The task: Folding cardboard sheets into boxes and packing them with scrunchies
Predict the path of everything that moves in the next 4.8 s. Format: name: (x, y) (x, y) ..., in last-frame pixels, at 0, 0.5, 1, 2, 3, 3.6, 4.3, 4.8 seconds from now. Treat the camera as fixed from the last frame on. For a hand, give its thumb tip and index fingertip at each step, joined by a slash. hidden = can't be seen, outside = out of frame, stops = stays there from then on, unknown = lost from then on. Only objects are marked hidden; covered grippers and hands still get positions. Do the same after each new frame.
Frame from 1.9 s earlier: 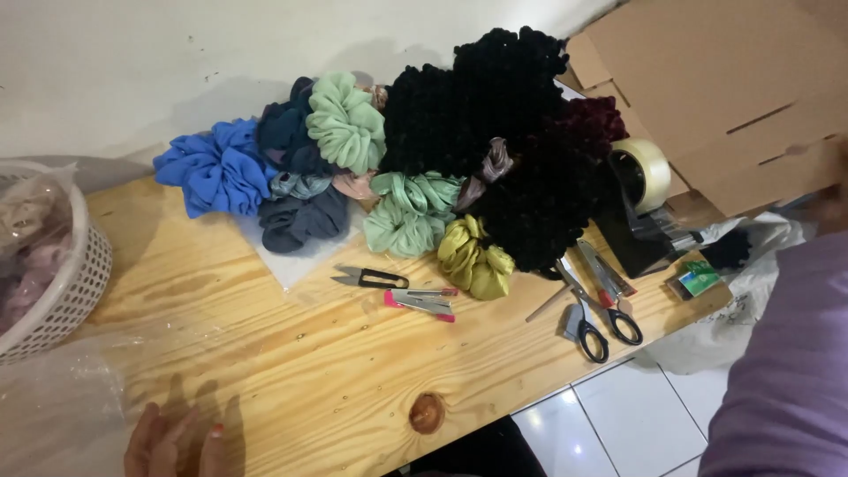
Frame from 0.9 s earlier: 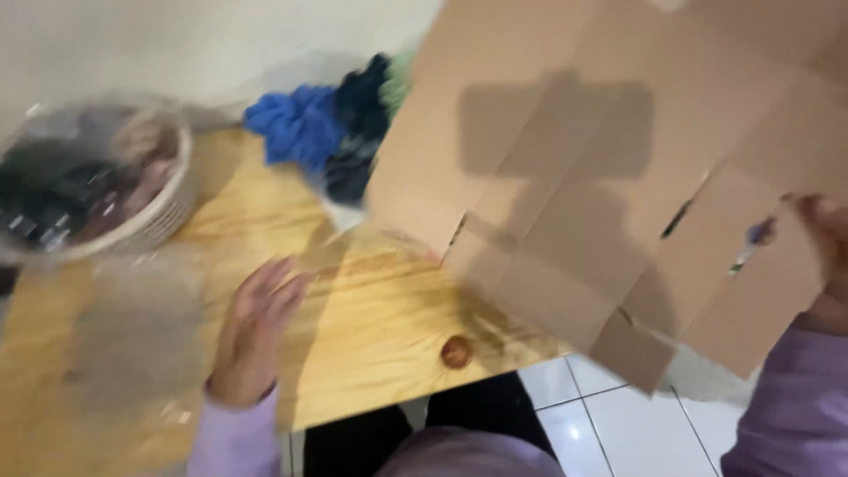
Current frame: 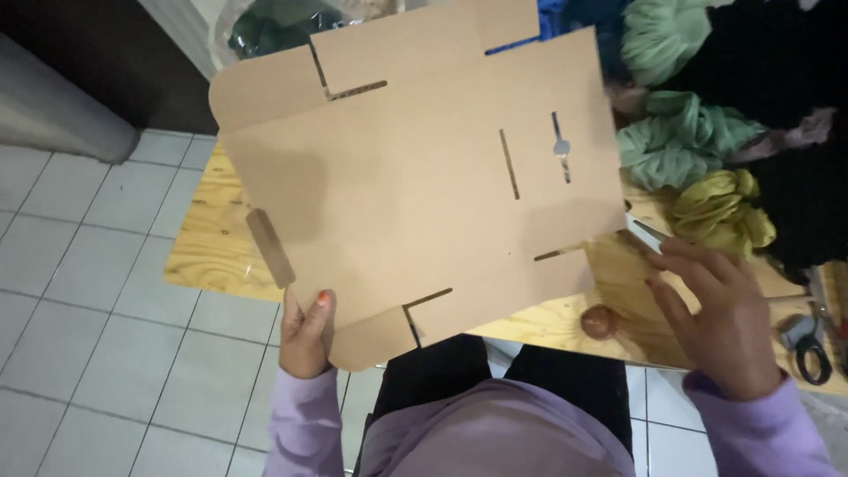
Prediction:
brown cardboard mailer box: (424, 183) (458, 179) (456, 181) (513, 280) (490, 288) (494, 291) (488, 287) (486, 282)
left hand: (327, 293)/(306, 250) (346, 290)/(334, 260) (345, 289)/(330, 254) (320, 292)/(374, 274) (393, 272)/(386, 227) (412, 271)/(408, 239) (405, 307)/(399, 286) (412, 282)/(404, 240)
right hand: (648, 281)/(649, 259) (604, 303)/(632, 304) (589, 330)/(584, 306) (644, 181)/(632, 151) (597, 249)/(585, 202) (593, 240)/(590, 206) (616, 293)/(581, 251) (585, 289)/(579, 186)

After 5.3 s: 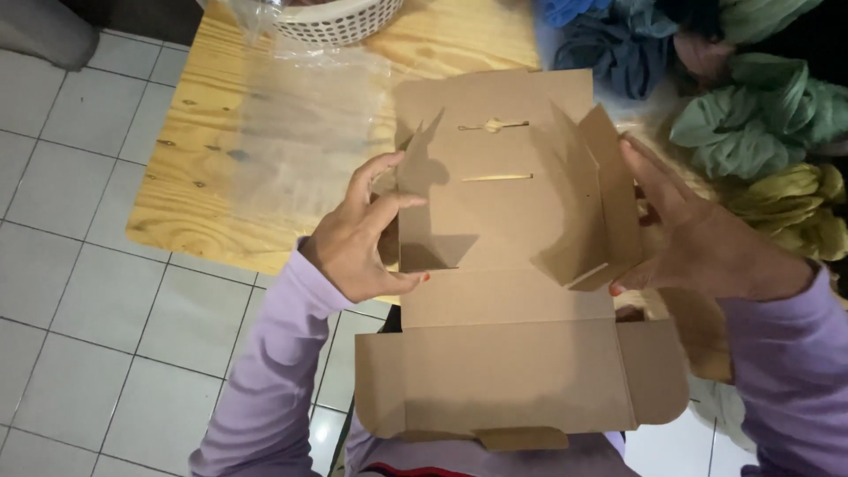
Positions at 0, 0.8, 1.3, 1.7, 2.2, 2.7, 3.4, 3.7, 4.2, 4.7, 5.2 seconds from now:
brown cardboard mailer box: (510, 265) (505, 264) (508, 266) (508, 277) (509, 274) (509, 283) (510, 297) (513, 295) (515, 298) stops
left hand: (421, 281)/(416, 207) (421, 279)/(421, 172) (428, 276)/(424, 171) (427, 284)/(426, 181) (425, 285)/(426, 179) (424, 284)/(427, 177) (427, 279)/(422, 172) (427, 280)/(422, 172) (431, 278)/(414, 169) (430, 275)/(404, 187) (427, 277)/(413, 208)
right hand: (619, 294)/(622, 142) (607, 281)/(594, 159) (593, 261)/(596, 161) (577, 255)/(579, 191) (564, 110)/(557, 73) (607, 128)/(587, 126) (734, 171)/(715, 147) (673, 272)/(662, 187) (639, 283)/(651, 171) (646, 289)/(630, 222) (652, 202)/(674, 180)

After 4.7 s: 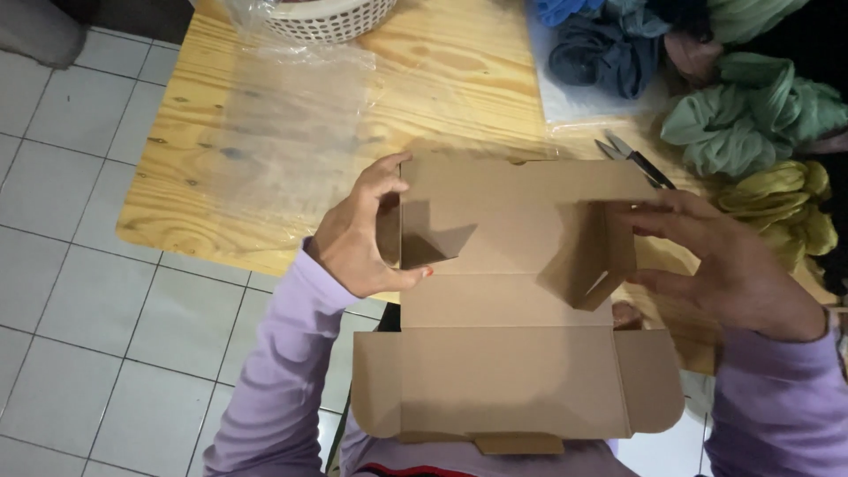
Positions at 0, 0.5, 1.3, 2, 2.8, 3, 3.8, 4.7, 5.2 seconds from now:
brown cardboard mailer box: (511, 294) (511, 299) (508, 293) (512, 299) (507, 301) (508, 303) (506, 294) (529, 220) (527, 237)
left hand: (427, 272)/(402, 183) (424, 274)/(410, 205) (445, 226)/(430, 166) (423, 207)/(430, 169) (426, 266)/(433, 167) (409, 293)/(423, 196) (424, 253)/(420, 202) (334, 279)/(397, 203) (369, 292)/(385, 292)
right hand: (640, 285)/(624, 219) (646, 199)/(667, 177) (610, 203)/(623, 162) (614, 214)/(613, 158) (608, 169)/(618, 184) (609, 178)/(617, 180) (593, 452)/(574, 385) (694, 288)/(684, 278) (701, 308)/(693, 269)

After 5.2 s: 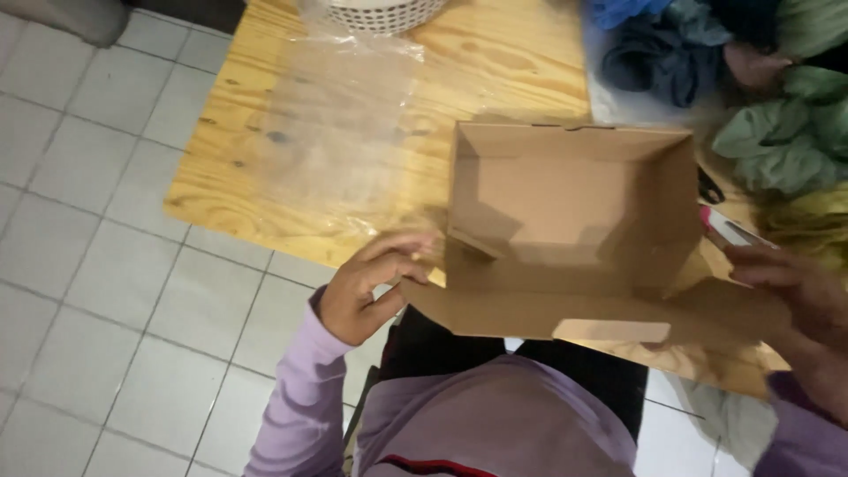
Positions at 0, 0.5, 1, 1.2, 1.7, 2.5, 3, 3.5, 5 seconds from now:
brown cardboard mailer box: (570, 236) (569, 253) (574, 247) (572, 248) (565, 259) (564, 289) (558, 284) (563, 285) (579, 230)
left hand: (408, 280)/(425, 282) (405, 275)/(449, 273) (421, 259)/(448, 266) (442, 239)/(472, 232) (491, 223)/(473, 195) (536, 276)/(600, 184) (625, 278)/(618, 259) (640, 257)/(610, 259) (655, 239)/(687, 214)
right hand: (746, 320)/(739, 279) (785, 290)/(738, 261) (752, 284)/(729, 242) (743, 293)/(703, 232) (707, 267)/(689, 224) (655, 260)/(669, 250) (644, 266)/(673, 234) (702, 331)/(743, 311) (698, 193)/(697, 206)

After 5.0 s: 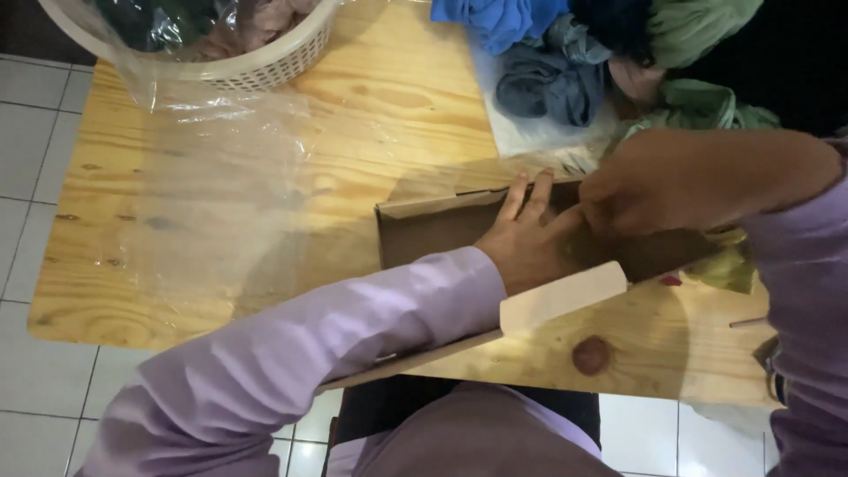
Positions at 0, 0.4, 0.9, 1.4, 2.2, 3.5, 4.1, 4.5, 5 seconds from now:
brown cardboard mailer box: (510, 272) (514, 273) (503, 257) (513, 234) (510, 242) (473, 266) (486, 284) (473, 281) (473, 269)
left hand: (583, 269)/(610, 239) (494, 240)/(510, 235) (371, 326)/(373, 285) (355, 271)/(345, 192) (533, 387)/(481, 280) (491, 433)/(434, 337) (414, 433)/(384, 325) (386, 339)/(327, 271) (364, 316)/(332, 261)
right hand: (613, 230)/(614, 241) (610, 235)/(619, 248) (583, 207)/(586, 232) (645, 251)/(607, 213) (597, 341)/(583, 336) (489, 424)/(469, 397) (587, 182)/(571, 161) (597, 168)/(579, 168) (591, 211)/(600, 147)

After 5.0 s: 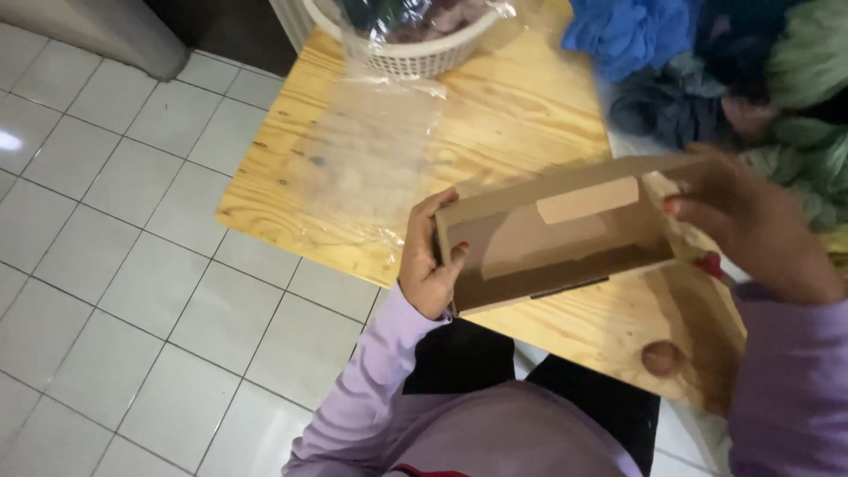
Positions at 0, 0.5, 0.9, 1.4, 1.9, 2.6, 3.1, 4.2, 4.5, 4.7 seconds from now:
brown cardboard mailer box: (556, 232) (558, 230) (534, 229) (538, 224) (555, 230) (587, 238) (571, 233) (536, 223) (564, 228) (570, 230)
bagged dark green scrunchie: (382, 16) (382, 16) outside (461, 79) (664, 277) (514, 245) (518, 248) (530, 252) stops
bagged beige scrunchie: hidden outside outside outside outside outside outside outside outside (807, 95)
left hand: (462, 242)/(448, 193) (468, 229)/(454, 183) (462, 251)/(452, 185) (457, 261)/(454, 181) (479, 220)/(462, 164) (504, 248)/(478, 167) (484, 260)/(476, 173) (493, 263)/(475, 172) stops
right hand: (674, 207)/(692, 155) (621, 21)/outside (414, 39)/outside unknown

